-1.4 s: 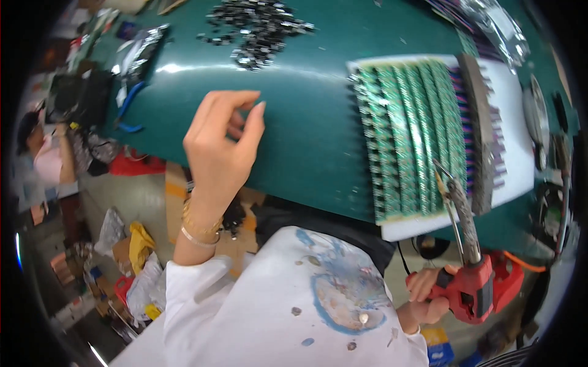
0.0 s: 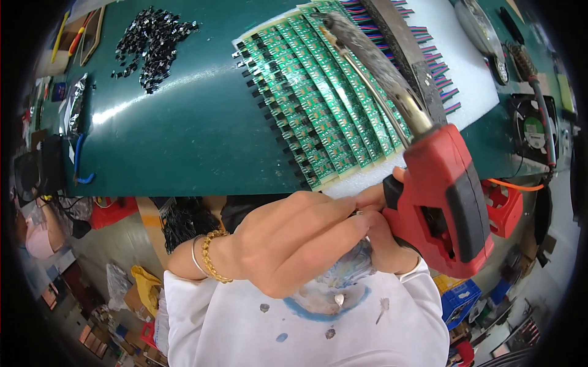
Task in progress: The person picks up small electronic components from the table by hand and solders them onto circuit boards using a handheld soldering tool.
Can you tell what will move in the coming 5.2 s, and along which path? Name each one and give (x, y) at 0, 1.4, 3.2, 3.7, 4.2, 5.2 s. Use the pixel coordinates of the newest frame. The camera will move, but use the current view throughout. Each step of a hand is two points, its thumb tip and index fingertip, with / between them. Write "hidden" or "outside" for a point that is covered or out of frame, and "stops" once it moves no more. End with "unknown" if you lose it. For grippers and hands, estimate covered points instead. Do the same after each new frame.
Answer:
red soldering gun: (429, 147) (440, 251) (432, 251) (440, 246) (466, 206) (459, 197)
small black electronic component: (356, 213) (330, 158) hidden (328, 157) (322, 163) (312, 176)
left hand: (337, 231)/(353, 208) (308, 160)/(316, 154) unknown
right hand: (360, 215)/(382, 179) (402, 275)/(399, 271) (398, 282)/(399, 280) (412, 296)/(410, 255) (443, 267)/(434, 207) (433, 260)/(424, 198)

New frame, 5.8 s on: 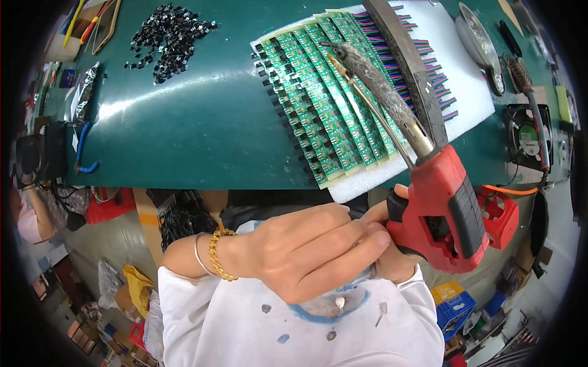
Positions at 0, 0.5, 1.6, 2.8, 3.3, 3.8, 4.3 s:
red soldering gun: (430, 161) (423, 157) (425, 257) (434, 256) (430, 252) (451, 246) (460, 184)
left hand: (350, 246)/(372, 227) (328, 236)/(353, 217) (319, 169)/(328, 161) (319, 170)/(328, 163) (318, 170)/(328, 163) (315, 171)/(325, 163) (181, 98)/(176, 89)
right hand: (362, 226)/(370, 213) (356, 229)/(360, 219) (406, 297)/(394, 259) (400, 286)/(400, 283) (406, 297)/(405, 249) (416, 278)/(410, 253) (434, 254)/(439, 191)

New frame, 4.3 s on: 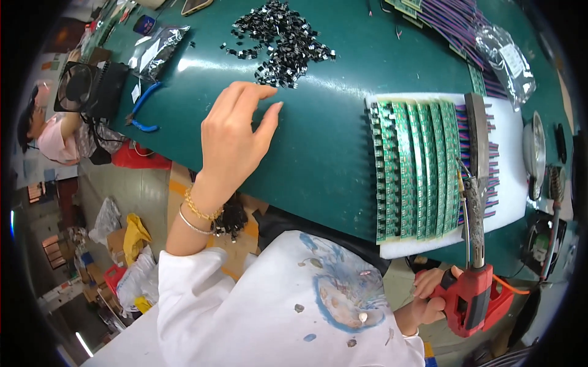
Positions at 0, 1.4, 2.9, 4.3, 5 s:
red soldering gun: (476, 268) (487, 229) (471, 239) (470, 244) (473, 245)
left hand: (276, 105)/(275, 95) (383, 275)/(414, 263) (383, 113)/(393, 104) stops
right hand: (435, 315)/(458, 267) (408, 269)/(450, 236) (454, 319)/(449, 249) (432, 314)/(436, 264) (451, 300)/(453, 250)

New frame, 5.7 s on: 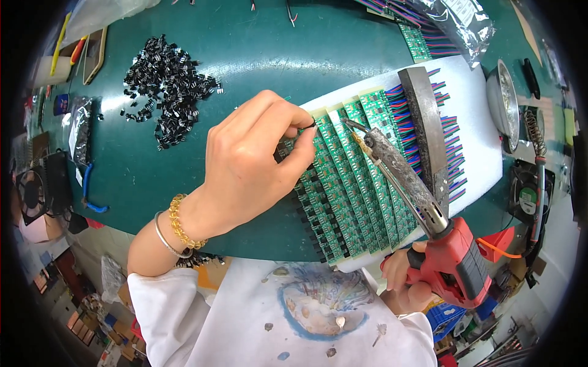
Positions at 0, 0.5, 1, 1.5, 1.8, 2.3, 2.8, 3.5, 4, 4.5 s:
red soldering gun: (440, 233) (451, 225) (456, 224) (460, 217) (460, 210) (467, 221) (438, 240) (435, 240) (444, 247) (439, 241)
small black electronic component: (312, 124) (303, 125) (293, 127) (293, 127) (293, 127) (293, 127) hidden hidden hidden hidden
left hand: (299, 128)/(302, 121) (291, 123)/(282, 113) (208, 82)/(209, 75) (337, 268)/(360, 253) (354, 288)/(378, 274) (323, 225)/(341, 214) (302, 140)/(307, 135) stops
right hand: (448, 238)/(438, 189) (431, 293)/(428, 231) (433, 293)/(427, 230) (402, 273)/(428, 227) (392, 258)/(428, 224) (402, 271)/(427, 237) (419, 287)/(420, 239) (410, 307)/(401, 282) (390, 289)/(392, 283) (402, 305)/(395, 283)

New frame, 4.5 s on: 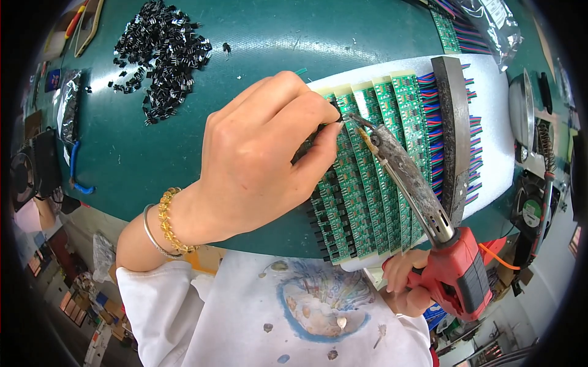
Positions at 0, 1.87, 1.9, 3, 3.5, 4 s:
red soldering gun: (446, 242) (436, 252) (439, 252) (503, 263) (445, 247) (448, 254)
right hand: (403, 306)/(396, 281) (377, 300)/(386, 275) (379, 301)/(389, 275) (471, 313)/(485, 245) (408, 287)/(407, 270) (398, 281)/(388, 284)

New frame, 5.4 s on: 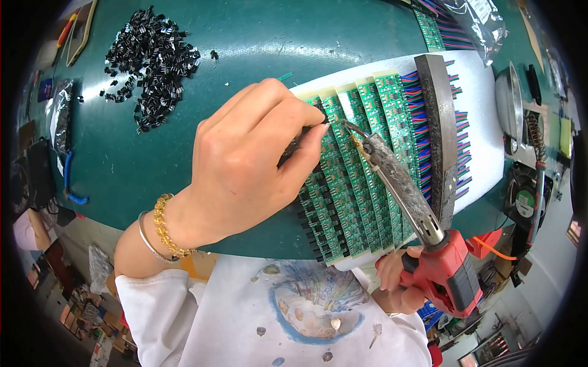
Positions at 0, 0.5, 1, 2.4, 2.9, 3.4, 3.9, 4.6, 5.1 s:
red soldering gun: (436, 245) (430, 239) (423, 251) (440, 250) (440, 248) (443, 251) (435, 257) (452, 263) (459, 242)
small black electronic component: hidden hidden (326, 120) (329, 119) (333, 121) (332, 120) (330, 119) (320, 106) (320, 106)
right hand: (387, 287)/(380, 278) (391, 290)/(381, 284) (380, 295)/(375, 277) (388, 289)/(389, 285) (389, 288)/(389, 286) (388, 293)/(390, 274) (374, 298)/(381, 272) (406, 315)/(415, 254) (432, 304)/(432, 237)

